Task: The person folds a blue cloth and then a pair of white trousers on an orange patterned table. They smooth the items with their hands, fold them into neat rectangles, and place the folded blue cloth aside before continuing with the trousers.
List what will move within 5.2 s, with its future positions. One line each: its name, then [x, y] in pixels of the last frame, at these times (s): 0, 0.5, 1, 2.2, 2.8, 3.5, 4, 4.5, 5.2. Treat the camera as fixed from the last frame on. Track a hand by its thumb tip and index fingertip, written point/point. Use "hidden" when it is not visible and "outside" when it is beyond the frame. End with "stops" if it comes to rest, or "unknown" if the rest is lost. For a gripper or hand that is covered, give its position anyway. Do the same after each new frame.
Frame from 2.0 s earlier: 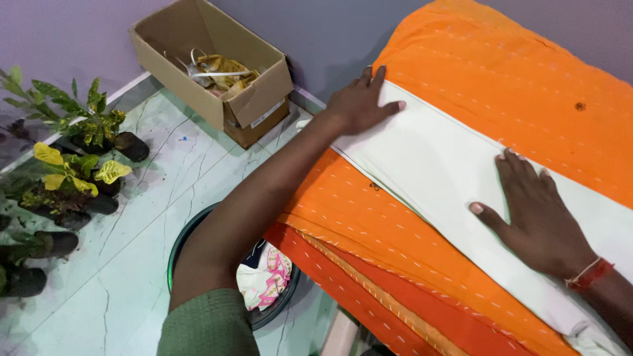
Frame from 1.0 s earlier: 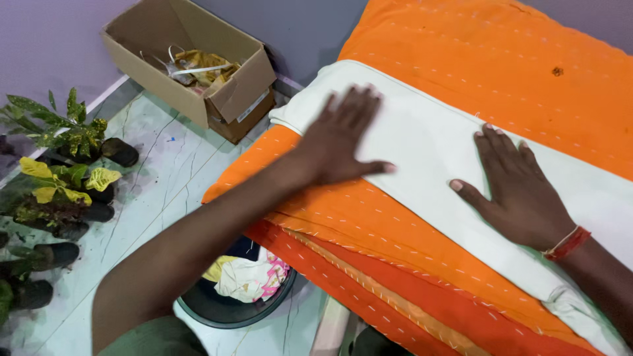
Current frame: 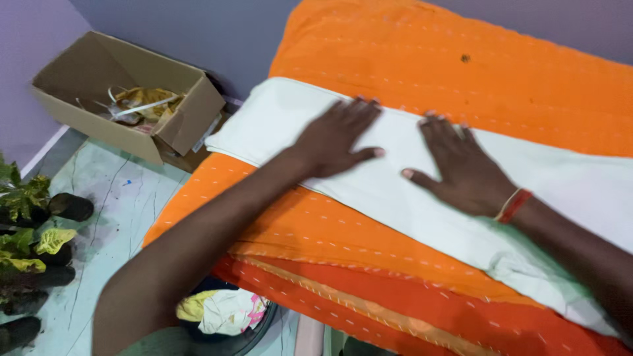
left hand: [380, 153]/[377, 106] [293, 113]/[278, 74] [440, 206]/[434, 146] [551, 218]/[545, 155] [300, 125]/[289, 80] [632, 208]/outside [498, 114]/[512, 88] [517, 121]/[517, 120] [514, 119]/[539, 99]
right hand: [410, 174]/[429, 121] [500, 180]/[533, 134] [470, 224]/[487, 166] [548, 237]/[568, 182] [547, 240]/[571, 182] outside outside [583, 171]/[583, 138] [559, 161]/[564, 114]

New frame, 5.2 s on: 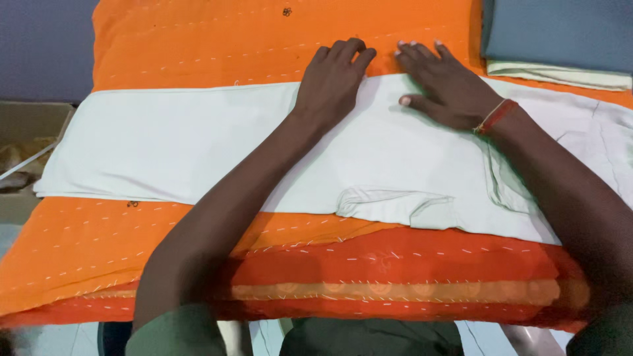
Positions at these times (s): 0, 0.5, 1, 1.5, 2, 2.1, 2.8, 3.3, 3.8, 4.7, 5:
left hand: [356, 76]/[369, 52] [410, 242]/[448, 186] [409, 231]/[443, 184] [422, 283]/[467, 225] [434, 198]/[451, 141] [434, 146]/[428, 80] [293, 122]/[276, 77] [319, 145]/[306, 96] [320, 169]/[306, 115] [252, 172]/[231, 122] [141, 156]/[109, 112]
right hand: [399, 107]/[394, 59] [366, 145]/[334, 98] [407, 62]/[394, 19] [434, 120]/[417, 63] [419, 96]/[426, 46] [423, 110]/[431, 60] [449, 134]/[465, 87] [406, 159]/[421, 103] [390, 183]/[404, 121] [279, 199]/[278, 138] [272, 198]/[264, 138]

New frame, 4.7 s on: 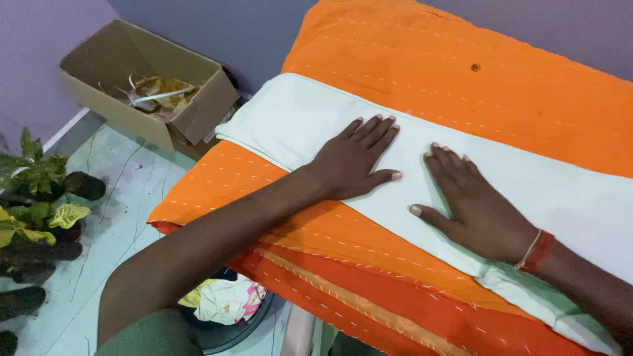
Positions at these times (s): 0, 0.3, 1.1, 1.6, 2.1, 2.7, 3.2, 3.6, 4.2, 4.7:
left hand: [397, 175]/[393, 125] [312, 124]/[299, 80] [244, 136]/[254, 124] [220, 133]/[238, 121] [339, 142]/[350, 89] [284, 131]/[254, 76] [305, 107]/[277, 61] [471, 231]/[486, 164] [382, 177]/[365, 124] [569, 259]/[617, 215]
right hand: [417, 210]/[434, 156] [412, 206]/[424, 150] [347, 198]/[349, 179] [346, 195]/[344, 183] [355, 184]/[352, 157] [358, 189]/[369, 141] [386, 214]/[397, 159] [471, 252]/[491, 192] [585, 298]/outside [628, 318]/outside

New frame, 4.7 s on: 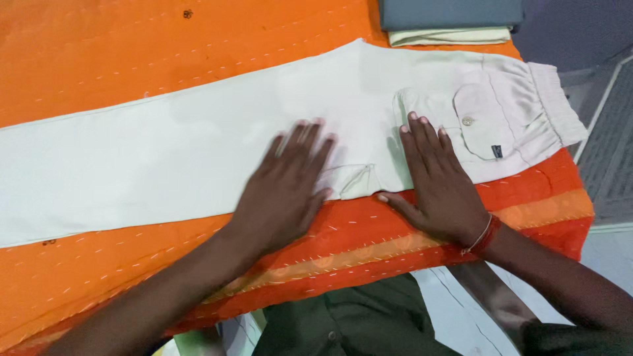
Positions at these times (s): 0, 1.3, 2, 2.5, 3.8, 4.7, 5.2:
left hand: [318, 190]/[318, 137] [549, 71]/[570, 16] [534, 74]/[552, 33] [546, 94]/[570, 50] [572, 62]/[574, 39] [450, 95]/[467, 62] [371, 58]/[381, 31]
right hand: [380, 199]/[405, 128] [508, 93]/[537, 35] [573, 98]/[588, 51] [543, 124]/[588, 59] [552, 123]/[576, 68] [562, 118]/[585, 70] [568, 113]/[588, 70]

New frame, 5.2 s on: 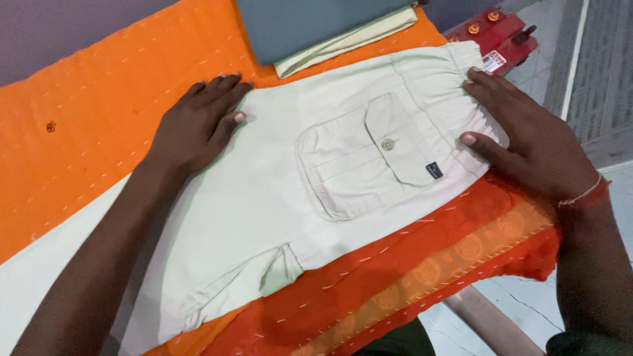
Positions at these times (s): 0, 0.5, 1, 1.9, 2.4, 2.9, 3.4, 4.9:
left hand: [244, 115]/[249, 80] [423, 59]/[426, 35] [491, 65]/[487, 29] [471, 53]/[495, 14] [377, 51]/[387, 23] [188, 110]/[184, 99] [61, 195]/[66, 185] unknown
right hand: [465, 137]/[475, 84] [498, 123]/[511, 109] [500, 140]/[517, 110] [533, 129]/[561, 92] [438, 138]/[436, 93] [214, 237]/[204, 174] [112, 300]/[83, 268] [345, 188]/[326, 139]

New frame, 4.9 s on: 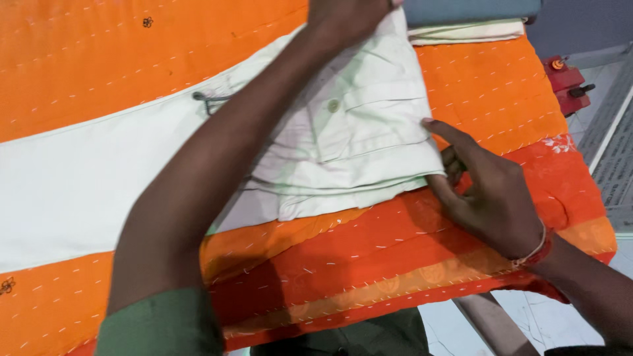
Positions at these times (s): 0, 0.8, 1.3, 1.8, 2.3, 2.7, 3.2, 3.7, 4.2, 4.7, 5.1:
right hand: [430, 180]/[430, 124] [355, 77]/[357, 34] [377, 185]/[368, 120] [410, 189]/[383, 149] [355, 101]/[345, 55] [348, 94]/[358, 44] [349, 85]/[367, 32] [347, 81]/[368, 27] [350, 111]/[357, 56] [416, 56]/[393, 31] [497, 5]/[437, 84]

